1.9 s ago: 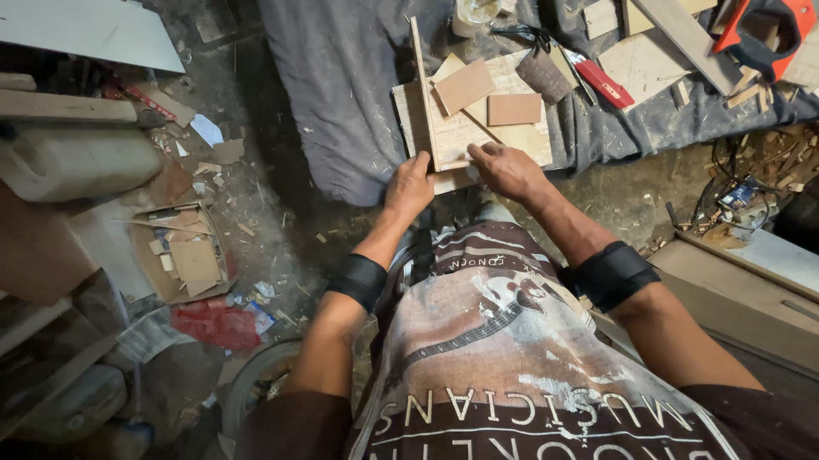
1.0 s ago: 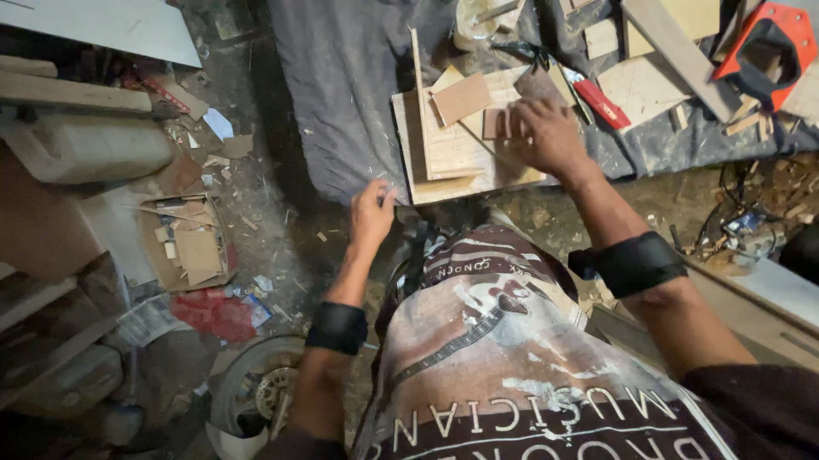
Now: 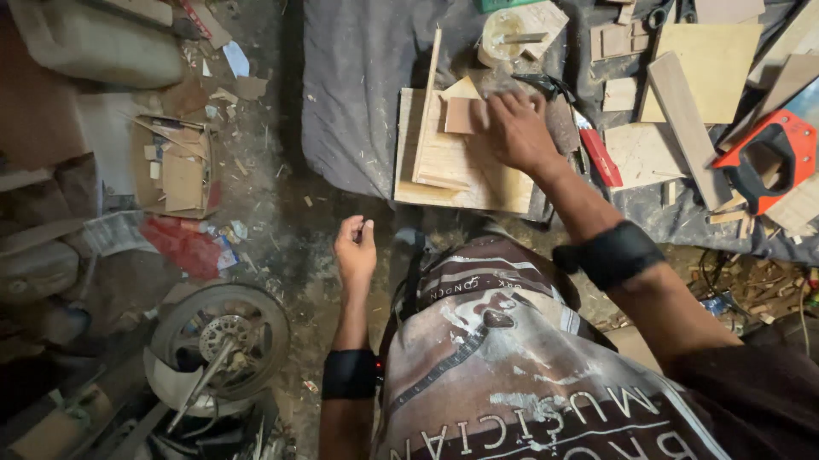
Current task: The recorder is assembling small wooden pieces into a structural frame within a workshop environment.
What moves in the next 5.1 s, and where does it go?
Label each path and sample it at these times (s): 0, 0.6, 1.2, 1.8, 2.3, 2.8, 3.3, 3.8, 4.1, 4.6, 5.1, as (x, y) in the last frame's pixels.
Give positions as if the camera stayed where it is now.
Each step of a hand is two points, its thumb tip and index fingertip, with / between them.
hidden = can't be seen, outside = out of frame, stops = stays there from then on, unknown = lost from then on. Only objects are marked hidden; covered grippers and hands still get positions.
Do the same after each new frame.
small brown rectangular wood piece: (468, 116) (468, 180) (382, 149) (450, 123) (435, 135) (464, 131) (472, 151) (467, 156) stops
long flat light wooden plank: (488, 146) (488, 146) (506, 126) (616, 150) (629, 138) (629, 128) stops
left hand: (370, 222)/(363, 217) (457, 175)/(464, 153) (376, 143)/(371, 124) (445, 117)/(454, 102) (430, 132)/(436, 115) (455, 129)/(461, 114) (452, 143)/(455, 118) (440, 152)/(437, 145) stops
right hand: (488, 131)/(486, 94) (481, 209)/(483, 159) (529, 180)/(539, 162) (642, 194)/(629, 209) (616, 188)/(617, 182) (600, 168)/(615, 147) (501, 162)/(500, 153) (489, 161)/(487, 151) (490, 165)/(487, 153) (490, 166)/(486, 153) (489, 168)/(489, 146)

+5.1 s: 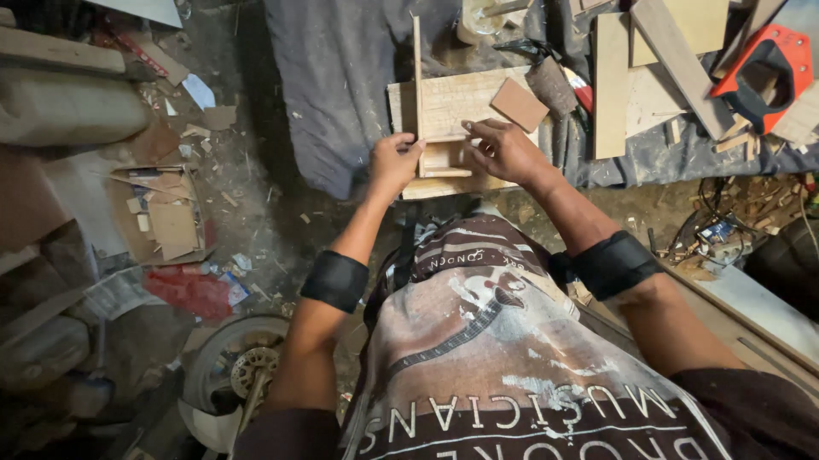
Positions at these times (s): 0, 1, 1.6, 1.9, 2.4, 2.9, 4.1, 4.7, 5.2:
small brown rectangular wood piece: (518, 105) (511, 99) (498, 135) (495, 137) (482, 150) (461, 155) (447, 157) stops
left hand: (422, 142)/(413, 139) (429, 149)/(428, 138) (427, 147)/(426, 134) (426, 146)/(425, 133) (427, 146)/(426, 133) (426, 147)/(428, 136) (432, 150)/(429, 133) (436, 184)/(406, 151) (439, 173)/(415, 157)
right hand: (472, 150)/(467, 127) (516, 110)/(516, 98) (513, 122)/(529, 126) (510, 142)/(506, 107) (499, 160)/(494, 132) (489, 167)/(488, 128) (492, 157)/(487, 122) (477, 144)/(460, 130) (482, 136)/(457, 127)

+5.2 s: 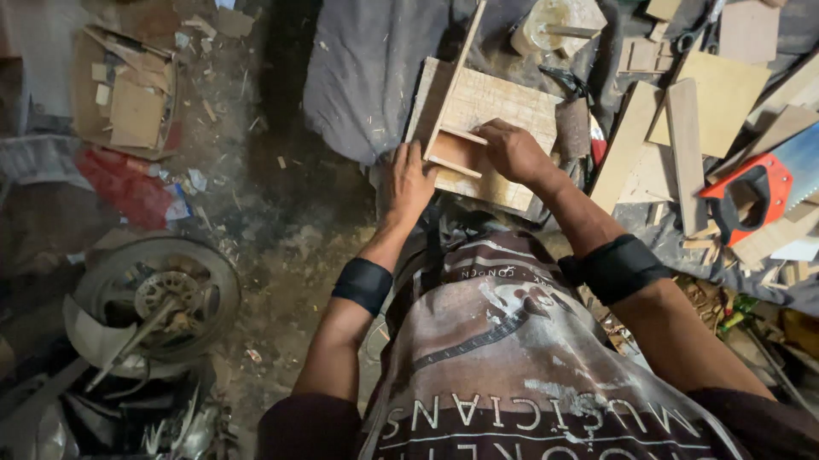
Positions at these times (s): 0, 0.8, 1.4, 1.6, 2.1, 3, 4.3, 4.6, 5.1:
left hand: (436, 169)/(420, 144) (448, 162)/(439, 149) (446, 165)/(442, 154) (445, 165)/(437, 153) (444, 165)/(437, 148) (448, 162)/(439, 148) (418, 143)/(411, 133) (438, 132)/(435, 122) (443, 134)/(441, 127)

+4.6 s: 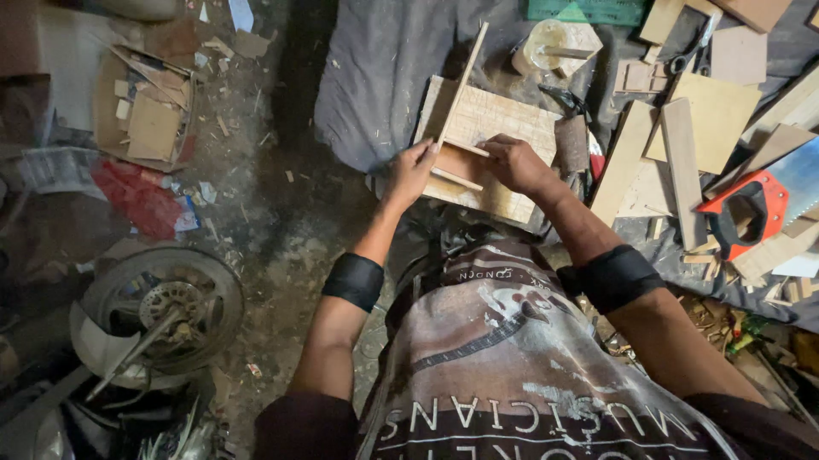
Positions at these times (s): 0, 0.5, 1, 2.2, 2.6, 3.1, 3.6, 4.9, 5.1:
small brown rectangular wood piece: (466, 147) (468, 147) (470, 150) (487, 148) stops
left hand: (435, 146)/(433, 137) (440, 148)/(438, 142) (436, 148)/(435, 139) (423, 169)/(440, 145) (434, 171)/(447, 146) (436, 171)/(448, 143) (408, 169)/(410, 145) (440, 171)/(436, 163) (444, 171)/(437, 166)
right hand: (488, 162)/(478, 146) (488, 165)/(480, 148) (488, 164)/(482, 152) (516, 204)/(531, 168) (514, 205)/(534, 173) (537, 196)/(548, 165) (546, 184)/(550, 158) (519, 172)/(514, 131) (526, 171)/(518, 131)

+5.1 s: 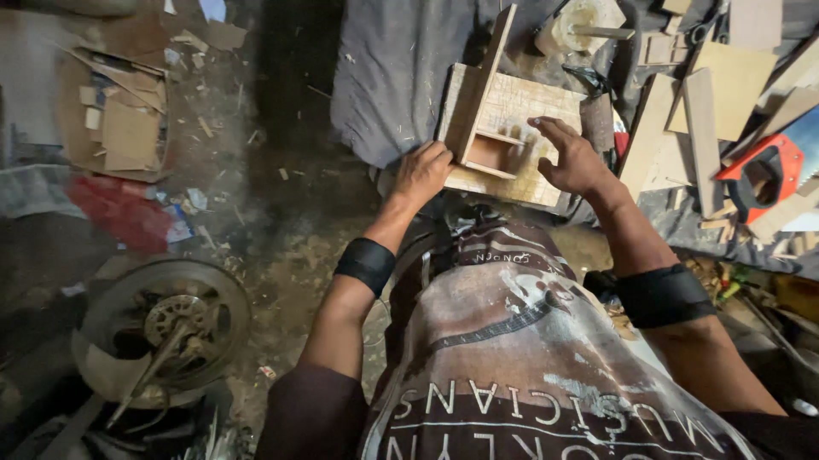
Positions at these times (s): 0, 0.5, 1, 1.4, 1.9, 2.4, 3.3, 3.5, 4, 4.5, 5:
left hand: (453, 168)/(446, 163) (453, 170)/(449, 166) (450, 169)/(451, 164) (448, 166)/(452, 162) (453, 174)/(454, 145) (447, 168)/(451, 149) (445, 162)/(449, 160) (443, 165)/(448, 161) (454, 165)/(451, 157) (451, 163)/(448, 163) (453, 161)/(447, 163)
right hand: (543, 162)/(532, 120) (510, 158)/(496, 122) (493, 105)/(483, 93) (493, 105)/(485, 100) (503, 117)/(478, 81) (490, 185)/(495, 176) (488, 174)/(486, 168) (492, 175)/(490, 171) (491, 176)/(492, 173) (490, 177)/(486, 172) (490, 173)/(485, 169)

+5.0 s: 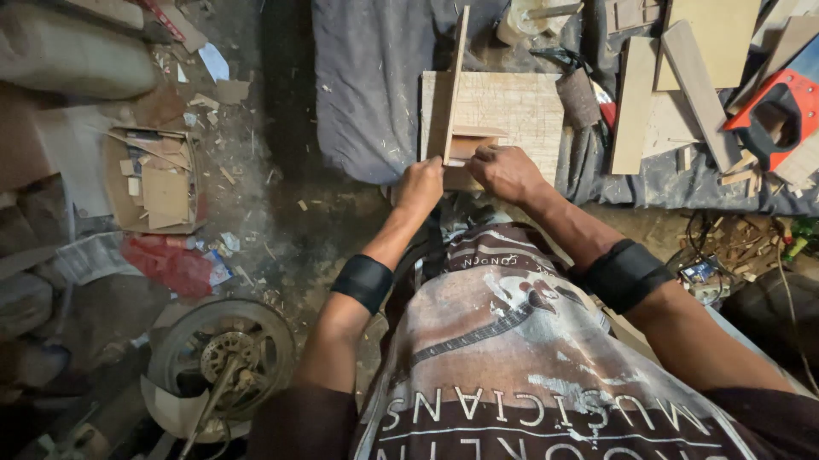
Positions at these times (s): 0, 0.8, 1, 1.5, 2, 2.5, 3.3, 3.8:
left hand: (442, 166)/(437, 169) (447, 162)/(442, 160) (449, 162)/(443, 163) (450, 164)/(442, 161) (448, 163)/(437, 167) (447, 164)/(438, 165) (447, 164)/(441, 126) (439, 169)/(430, 133)
right hand: (478, 171)/(473, 168) (477, 173)/(474, 169) (478, 175)/(477, 172) (478, 176)/(475, 169) (491, 146)/(486, 110) (491, 138)/(475, 126) (488, 134)/(475, 126) (537, 136)/(521, 100)

